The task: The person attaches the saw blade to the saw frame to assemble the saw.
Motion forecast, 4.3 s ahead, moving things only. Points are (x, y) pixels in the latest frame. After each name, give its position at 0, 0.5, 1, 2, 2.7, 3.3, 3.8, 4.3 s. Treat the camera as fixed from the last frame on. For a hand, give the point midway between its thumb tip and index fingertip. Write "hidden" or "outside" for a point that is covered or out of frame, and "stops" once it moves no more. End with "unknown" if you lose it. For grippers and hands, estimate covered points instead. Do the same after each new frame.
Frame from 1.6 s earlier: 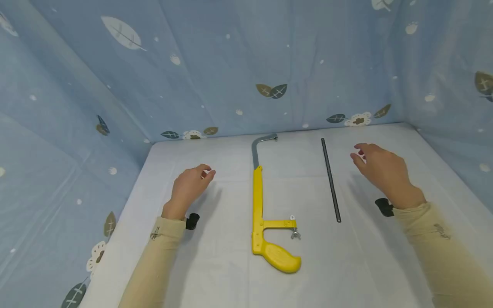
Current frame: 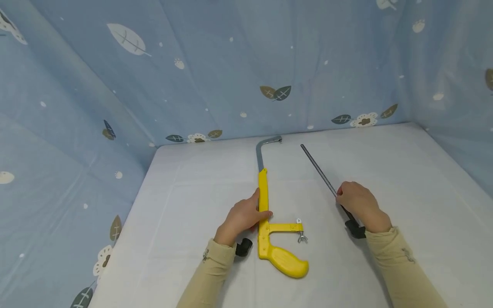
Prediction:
thin dark saw blade: (327, 182) (327, 184) (327, 183) (300, 182) (294, 180) (292, 179) stops
right hand: (340, 200) (338, 200) (334, 197) (306, 192) (299, 190) (296, 190) stops

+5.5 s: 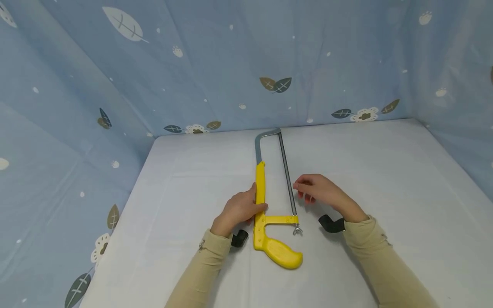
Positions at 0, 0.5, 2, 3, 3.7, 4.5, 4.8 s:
right hand: (293, 189) (295, 220) (299, 241) stops

